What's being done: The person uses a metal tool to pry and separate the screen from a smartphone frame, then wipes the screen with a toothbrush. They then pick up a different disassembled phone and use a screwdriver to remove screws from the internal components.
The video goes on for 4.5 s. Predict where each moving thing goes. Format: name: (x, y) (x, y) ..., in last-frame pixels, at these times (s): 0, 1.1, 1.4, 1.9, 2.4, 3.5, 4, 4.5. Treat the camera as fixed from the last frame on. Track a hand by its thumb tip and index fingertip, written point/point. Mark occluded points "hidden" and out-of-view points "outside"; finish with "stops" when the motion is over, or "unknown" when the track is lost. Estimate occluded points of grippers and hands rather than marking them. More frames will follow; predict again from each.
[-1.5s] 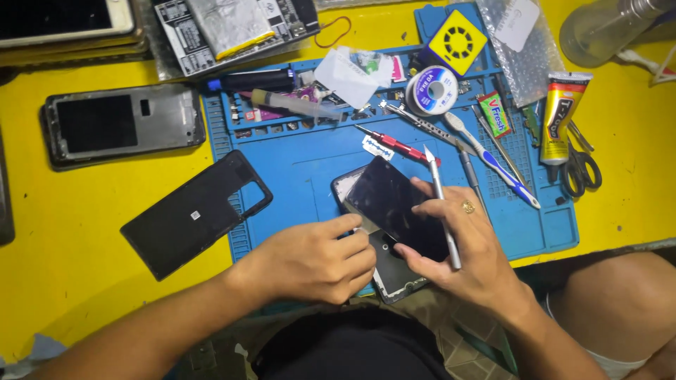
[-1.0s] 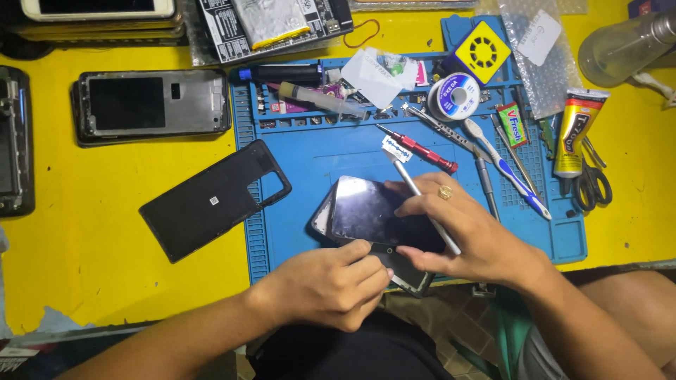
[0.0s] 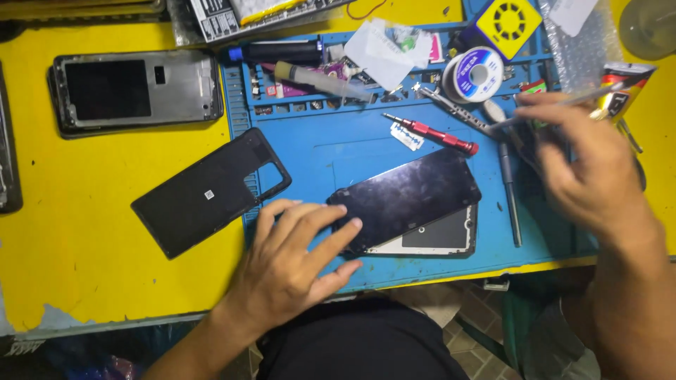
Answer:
white and blue toothbrush: (512, 137) (483, 244) (460, 261) (425, 270) (435, 282) (540, 273) (593, 138) (521, 141)
left hand: (360, 260)/(356, 226) (346, 247)/(346, 221) (344, 244)/(347, 221) (320, 228)/(346, 218) (294, 229)/(321, 223) (351, 260)/(325, 193) (342, 354)/(357, 344) (259, 325)/(249, 310)
right hand: (548, 142)/(525, 114) (507, 274)/(487, 244) (489, 272)/(461, 259) (447, 289)/(428, 265) (450, 298)/(434, 278) (542, 282)/(534, 262) (590, 166)/(615, 141) (563, 172)/(579, 147)

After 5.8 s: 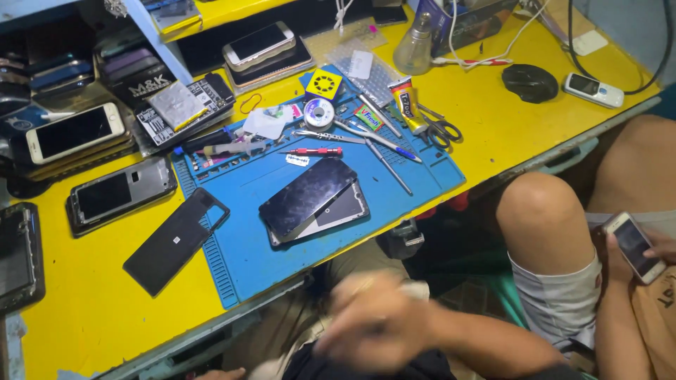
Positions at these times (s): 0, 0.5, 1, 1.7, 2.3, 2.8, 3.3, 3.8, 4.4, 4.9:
green V Fresh candy packet: (369, 118) (369, 118) (369, 118) hidden hidden hidden hidden hidden (260, 139) (261, 131)
right hand: (337, 347)/(319, 348) (614, 244)/(618, 245) (368, 282)/(371, 283) (359, 111)/(364, 111) (252, 136)/(243, 122) (257, 129)/(269, 130) (259, 127)/(264, 131) (260, 128)/(255, 113) (250, 126)/(258, 135) (256, 121)/(258, 119)

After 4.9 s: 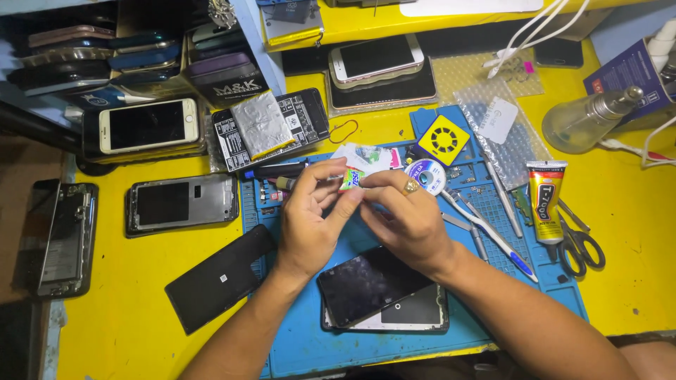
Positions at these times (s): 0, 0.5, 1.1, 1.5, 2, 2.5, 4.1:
green V Fresh candy packet: (352, 179) (370, 173) (367, 187) (349, 211) (339, 212) (326, 213) (146, 247)
left hand: (358, 191)/(345, 172) (352, 183)/(352, 178) (351, 196)/(354, 192) (329, 184)/(337, 200) (321, 175)/(332, 192) (305, 172)/(322, 182) (303, 185)/(295, 176)
right hand: (357, 195)/(361, 197) (366, 190)/(361, 189) (373, 192)/(378, 191) (352, 221)/(360, 224) (341, 233)/(358, 238) (337, 238)/(350, 247) (373, 343)/(374, 359)

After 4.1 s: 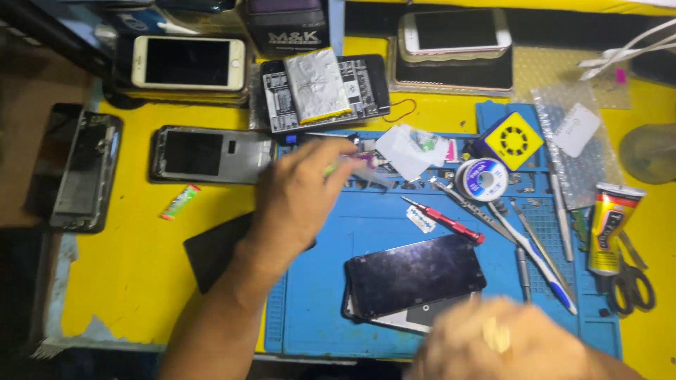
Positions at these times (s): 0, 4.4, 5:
black smartphone screen: (416, 274) (416, 274) (447, 281)
left hand: (357, 162)/(350, 151) (327, 376)/(311, 368) (417, 313)/(429, 256)
right hand: (475, 378)/outside (452, 200)/(459, 195) (492, 168)/(501, 171)

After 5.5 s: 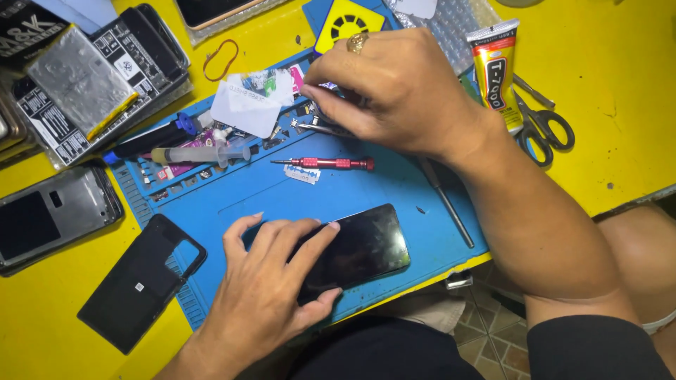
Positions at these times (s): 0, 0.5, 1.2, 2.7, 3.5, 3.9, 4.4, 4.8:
black smartphone screen: (346, 251) (350, 253) (142, 278) (84, 217) (97, 64) (98, 65) (71, 75) (72, 74)
left hand: (334, 291)/(334, 230) (334, 299)/(331, 244) (166, 324)/(123, 279) (88, 289)/(37, 215) (72, 142)/(38, 66) (75, 133)/(48, 65) (21, 166)/outside (51, 265)/(1, 180)
right hand: (301, 87)/(314, 84) (305, 106)/(314, 98) (304, 140)/(302, 128) (304, 177)/(309, 170) (306, 168)/(314, 157) (307, 171)/(312, 161) (316, 172)/(319, 161) (345, 197)/(346, 177)

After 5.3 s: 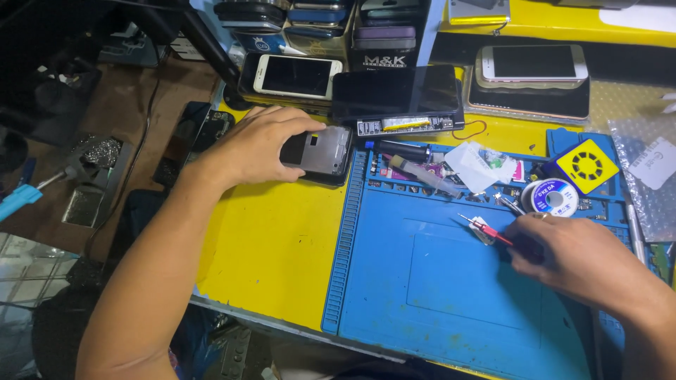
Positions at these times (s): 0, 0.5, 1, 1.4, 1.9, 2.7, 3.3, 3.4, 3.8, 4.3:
red precision screwdriver: (496, 234) (528, 186) (510, 186) (524, 181) stops
disassembled phone with orange ribbon cable: (306, 148) (317, 150) (378, 176) (428, 223) (428, 238) (418, 212) (460, 231) (469, 237) (470, 245) (461, 237)
left hand: (300, 178)/(322, 127) (299, 156)/(337, 133) (348, 153)/(405, 150) (408, 185)/(465, 207) (411, 199)/(464, 219) (386, 186)/(444, 199) (341, 215)/(393, 198) (360, 191)/(413, 216) (458, 228)/(462, 216) (455, 224)/(451, 213)
right hand: (515, 263)/(511, 244) (541, 213)/(550, 199) (515, 224)/(518, 211) (504, 221)/(505, 209) (501, 224)/(499, 214) (478, 234)/(472, 230) (503, 238)/(505, 232) (513, 236)/(511, 230) (493, 243)/(496, 245) (476, 249)/(478, 248)

